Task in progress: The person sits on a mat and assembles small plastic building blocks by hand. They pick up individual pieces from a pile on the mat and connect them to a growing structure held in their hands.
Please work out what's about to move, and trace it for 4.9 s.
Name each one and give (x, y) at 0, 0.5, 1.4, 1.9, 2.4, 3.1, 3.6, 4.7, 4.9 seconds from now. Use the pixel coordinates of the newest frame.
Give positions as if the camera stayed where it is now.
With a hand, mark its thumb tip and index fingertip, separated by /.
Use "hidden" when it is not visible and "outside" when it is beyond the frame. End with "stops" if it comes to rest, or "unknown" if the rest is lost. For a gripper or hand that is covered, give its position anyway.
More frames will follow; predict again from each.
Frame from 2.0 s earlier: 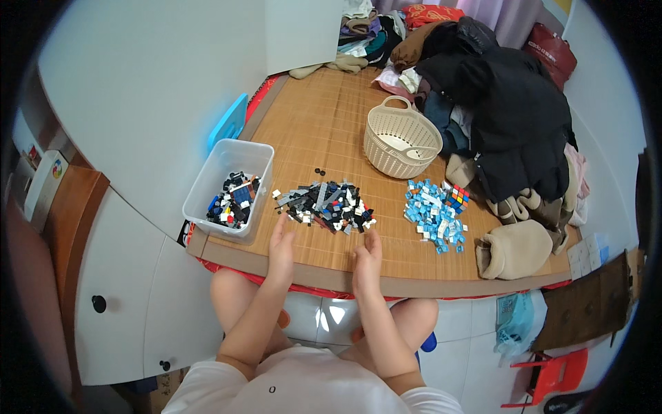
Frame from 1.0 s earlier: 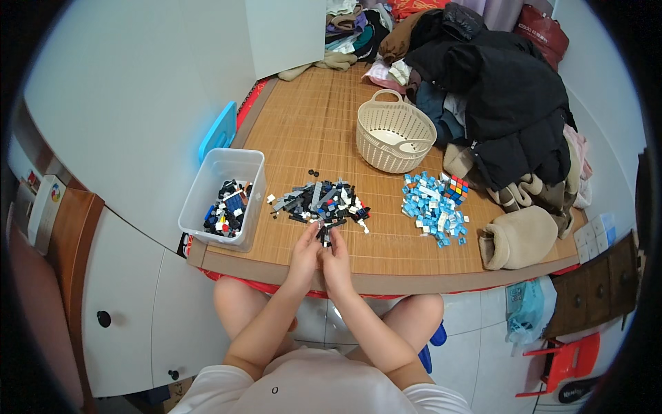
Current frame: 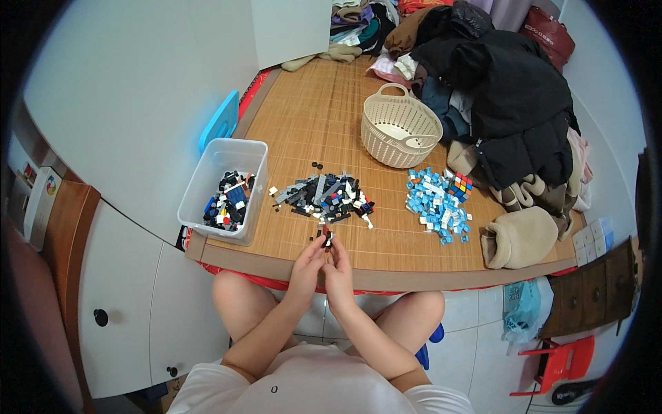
small bunch of black and white blocks: (328, 241) (327, 241) (307, 232) (236, 214) hidden hidden hidden hidden hidden
left hand: (322, 258)/(324, 238) (324, 259)/(326, 239) (301, 254)/(301, 231) (235, 239)/(233, 213) (206, 234)/(202, 209) (286, 244)/(287, 220) (307, 247)/(306, 230) (322, 251)/(325, 236) (322, 252)/(325, 236)
right hand: (324, 263)/(333, 239) (325, 263)/(333, 239) (306, 261)/(314, 229) (241, 242)/(245, 206) (227, 239)/(229, 200) (310, 250)/(317, 221) (333, 257)/(344, 234) (321, 259)/(330, 234) (322, 259)/(330, 235)

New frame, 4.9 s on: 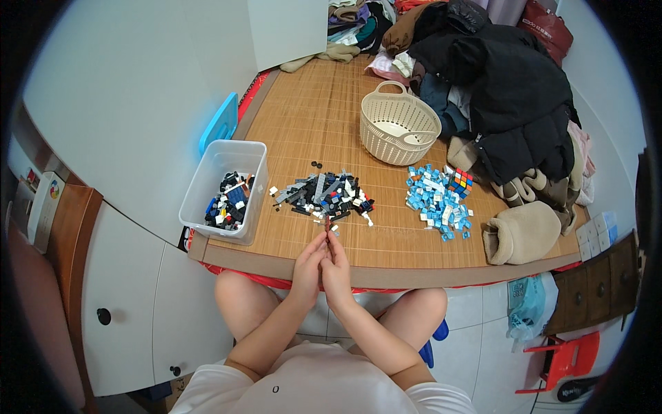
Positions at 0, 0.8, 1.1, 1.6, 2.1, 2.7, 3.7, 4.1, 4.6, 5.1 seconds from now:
long thin brown block: (328, 228) (321, 219) (297, 209) (222, 197) hidden hidden hidden hidden hidden hidden
left hand: (322, 250)/(325, 235) (318, 251)/(320, 229) (297, 251)/(298, 225) (229, 239)/(228, 211) (218, 238)/(211, 211) (291, 238)/(288, 212) (311, 219)/(310, 202) (317, 238)/(317, 215) (320, 249)/(322, 229) (322, 246)/(325, 231)
right hand: (322, 257)/(330, 233) (318, 259)/(324, 225) (300, 260)/(305, 221) (238, 248)/(234, 207) (231, 241)/(233, 204) (306, 252)/(318, 222) (329, 249)/(342, 227) (332, 250)/(343, 226) (324, 255)/(336, 231) (325, 250)/(333, 230)

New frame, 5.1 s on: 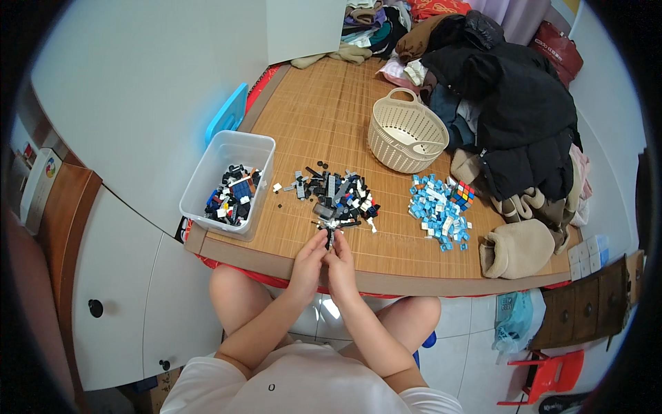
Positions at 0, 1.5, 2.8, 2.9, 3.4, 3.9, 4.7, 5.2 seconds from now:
bunch of long black and grey blocks: (330, 239) (330, 241) (220, 201) (221, 207) hidden hidden hidden hidden
left hand: (324, 248)/(327, 233) (327, 252)/(327, 233) (217, 226)/(214, 198) (213, 225)/(210, 197) (227, 230)/(225, 199) (302, 235)/(302, 214) (328, 238)/(327, 222) (326, 242)/(324, 224)
right hand: (326, 252)/(335, 232) (328, 255)/(334, 233) (225, 231)/(227, 190) (224, 231)/(227, 188) (246, 235)/(250, 193) (320, 244)/(331, 216) (330, 246)/(341, 224) (329, 247)/(341, 225)

